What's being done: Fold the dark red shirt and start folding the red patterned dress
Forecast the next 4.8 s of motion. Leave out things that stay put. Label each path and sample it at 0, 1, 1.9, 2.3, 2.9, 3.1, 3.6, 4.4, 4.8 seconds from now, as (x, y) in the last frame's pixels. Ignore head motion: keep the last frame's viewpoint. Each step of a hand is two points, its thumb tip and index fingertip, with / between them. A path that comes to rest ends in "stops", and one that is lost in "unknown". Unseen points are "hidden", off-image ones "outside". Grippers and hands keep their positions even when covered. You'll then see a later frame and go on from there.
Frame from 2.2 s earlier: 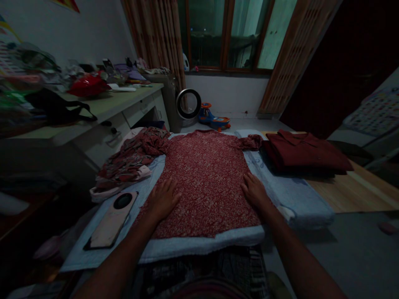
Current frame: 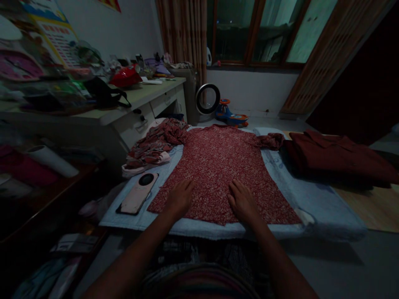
left hand: (189, 192)/(196, 183) (230, 206)/(228, 189) (232, 214)/(228, 189) (232, 213)/(228, 189) (234, 212)/(228, 189) (233, 208)/(229, 189) (192, 187)/(190, 176) (223, 178)/(225, 172) (223, 179)/(225, 172)
right hand: (230, 195)/(229, 184) (246, 196)/(245, 187) (263, 199)/(262, 188) (252, 196)/(253, 185) (230, 180)/(226, 174) (228, 183)/(226, 176) (229, 184)/(226, 175) (229, 184)/(225, 175) (237, 187)/(234, 178)

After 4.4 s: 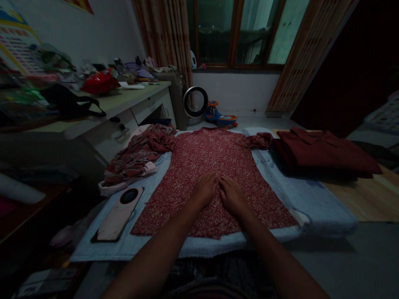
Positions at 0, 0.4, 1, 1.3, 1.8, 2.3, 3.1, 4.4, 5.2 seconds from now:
left hand: (215, 184)/(217, 178) (215, 185)/(217, 178) (214, 183)/(216, 180) (214, 184)/(216, 182) (214, 184)/(218, 179) (213, 184)/(218, 180) (214, 185)/(218, 180) (209, 175)/(208, 169) (188, 161)/(183, 155)
right hand: (222, 190)/(217, 181) (230, 193)/(227, 183) (218, 179)/(214, 175) (222, 179)/(217, 173) (223, 177)/(221, 170) (230, 175)/(233, 168) (246, 174)/(248, 167) (213, 166)/(213, 159) (213, 166)/(213, 159)

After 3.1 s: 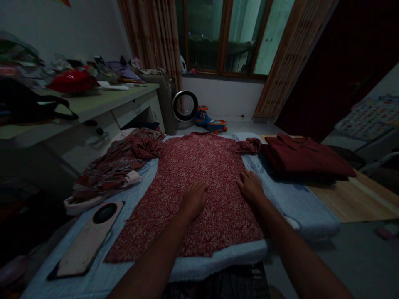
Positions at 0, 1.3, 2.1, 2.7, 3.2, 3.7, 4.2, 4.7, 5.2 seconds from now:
left hand: (204, 193)/(209, 188) (200, 183)/(198, 176) (177, 168)/(171, 162) (185, 160)/(184, 156) (209, 167)/(207, 161) stops
right hand: (237, 180)/(238, 173) (204, 173)/(203, 166) (204, 173)/(204, 165) (204, 173)/(204, 165) (212, 169)/(209, 162) (223, 166)/(225, 160) (213, 161)/(210, 157) (221, 154)/(222, 153) (218, 150)/(219, 149)

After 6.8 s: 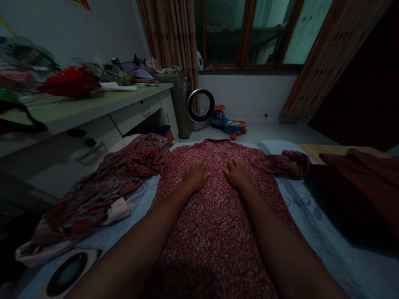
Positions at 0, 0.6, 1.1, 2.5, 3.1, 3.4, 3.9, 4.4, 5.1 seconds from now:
left hand: (209, 172)/(207, 165) (197, 157)/(196, 155) (200, 154)/(200, 151) (225, 167)/(220, 160) stops
right hand: (224, 169)/(227, 164) (224, 169)/(227, 164) (224, 169)/(227, 163) (234, 166)/(238, 160) (225, 159)/(223, 155) (230, 155)/(231, 151) (228, 154)/(226, 153) (225, 155)/(226, 150) (228, 156)/(224, 156)

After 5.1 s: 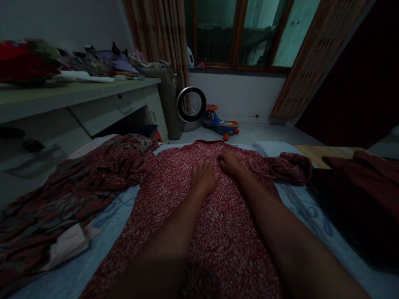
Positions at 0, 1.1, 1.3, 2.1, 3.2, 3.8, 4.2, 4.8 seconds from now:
right hand: (222, 159)/(218, 159) (224, 156)/(221, 156) (222, 159)/(218, 159) (225, 156)/(228, 152) (227, 156)/(231, 151) (224, 157)/(221, 156) (223, 158)/(225, 151) (223, 158)/(220, 157)

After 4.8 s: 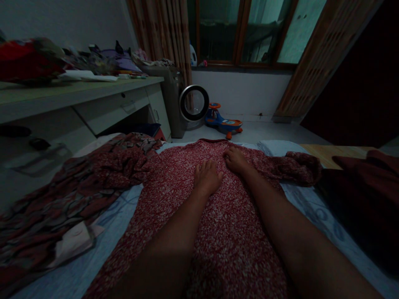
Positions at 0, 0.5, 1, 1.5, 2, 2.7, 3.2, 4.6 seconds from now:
red patterned dress: (211, 201) (211, 201) (211, 201) (212, 202) (212, 202) (212, 206) (211, 209) (210, 217)
left hand: (221, 172)/(216, 162) (221, 173)/(216, 163) (221, 170)/(216, 161) (213, 169)/(215, 167) (215, 170)/(216, 167) (215, 171)/(216, 163) (219, 174)/(219, 168) (214, 174)/(215, 172)
right hand: (227, 158)/(224, 157) (227, 157)/(227, 154) (232, 157)/(227, 157) (232, 156)/(229, 156) (228, 157)/(232, 151) (227, 171)/(222, 163) (242, 177)/(242, 168) (250, 192)/(260, 181)

